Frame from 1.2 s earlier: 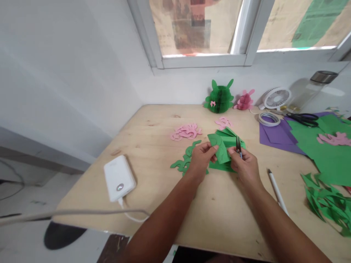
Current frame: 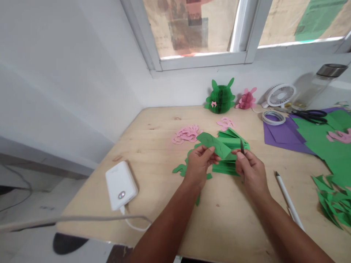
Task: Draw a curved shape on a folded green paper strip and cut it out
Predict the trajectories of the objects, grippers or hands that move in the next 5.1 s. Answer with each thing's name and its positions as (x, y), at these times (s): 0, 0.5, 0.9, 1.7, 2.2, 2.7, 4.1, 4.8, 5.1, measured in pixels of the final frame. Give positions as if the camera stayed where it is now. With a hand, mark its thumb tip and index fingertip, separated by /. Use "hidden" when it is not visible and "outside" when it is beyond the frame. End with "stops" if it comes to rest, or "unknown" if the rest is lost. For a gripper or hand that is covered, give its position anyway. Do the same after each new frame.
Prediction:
folded green paper strip with drawn curves: (214, 145) (208, 142) (206, 143) (208, 144) stops
small dark craft snips: (242, 150) (233, 159) (227, 165) stops
right hand: (237, 153)/(233, 155) (232, 155)/(226, 165) (227, 158)/(221, 170) stops

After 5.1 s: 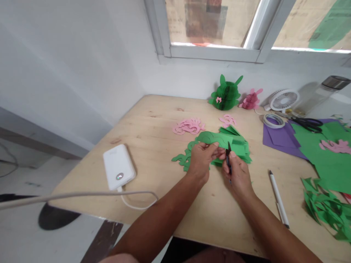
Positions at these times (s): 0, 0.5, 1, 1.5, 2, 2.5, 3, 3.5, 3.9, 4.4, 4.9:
left hand: (223, 141)/(217, 148) (223, 142)/(217, 148) (223, 142)/(217, 148) (222, 142)/(216, 147) (222, 141)/(215, 147) (221, 141)/(216, 146) (220, 142)/(216, 146) (219, 141)/(214, 145) (218, 141)/(213, 146) (217, 140)/(212, 145) (216, 140)/(210, 144)
right hand: (230, 151)/(222, 161) (230, 151)/(222, 161) (230, 151)/(221, 161) (230, 151)/(221, 160) (230, 151)/(221, 160) (230, 152)/(221, 161) (229, 152)/(220, 161) (228, 152)/(219, 162) (226, 152)/(219, 162) (224, 153)/(218, 163) (222, 154)/(218, 165)

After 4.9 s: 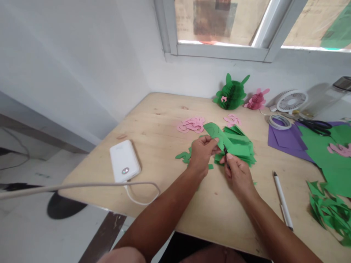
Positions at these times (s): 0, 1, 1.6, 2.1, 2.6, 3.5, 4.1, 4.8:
left hand: (221, 139)/(215, 143) (224, 141)/(219, 145) (224, 144)/(221, 149) (223, 145)/(220, 149) (223, 145)/(221, 149) (223, 145)/(222, 149) stops

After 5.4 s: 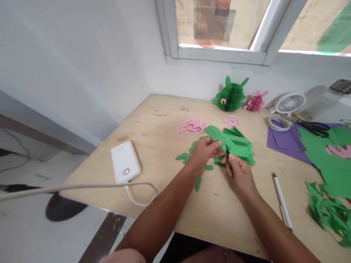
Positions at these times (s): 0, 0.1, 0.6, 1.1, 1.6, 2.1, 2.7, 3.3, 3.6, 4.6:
left hand: (226, 142)/(221, 147) (225, 142)/(221, 147) (225, 143)/(217, 148) (224, 145)/(217, 148) (225, 144)/(218, 148) (227, 145)/(222, 151) (229, 146)/(225, 153) (230, 147)/(226, 153) (229, 146)/(225, 152) (227, 146)/(224, 151)
right hand: (229, 155)/(222, 164) (229, 155)/(222, 164) (230, 153)/(222, 163) (231, 153)/(222, 163) (230, 154)/(223, 164) (231, 154)/(227, 167) (232, 154)/(233, 172) (233, 154)/(232, 171) (232, 155)/(228, 167) (231, 155)/(224, 164)

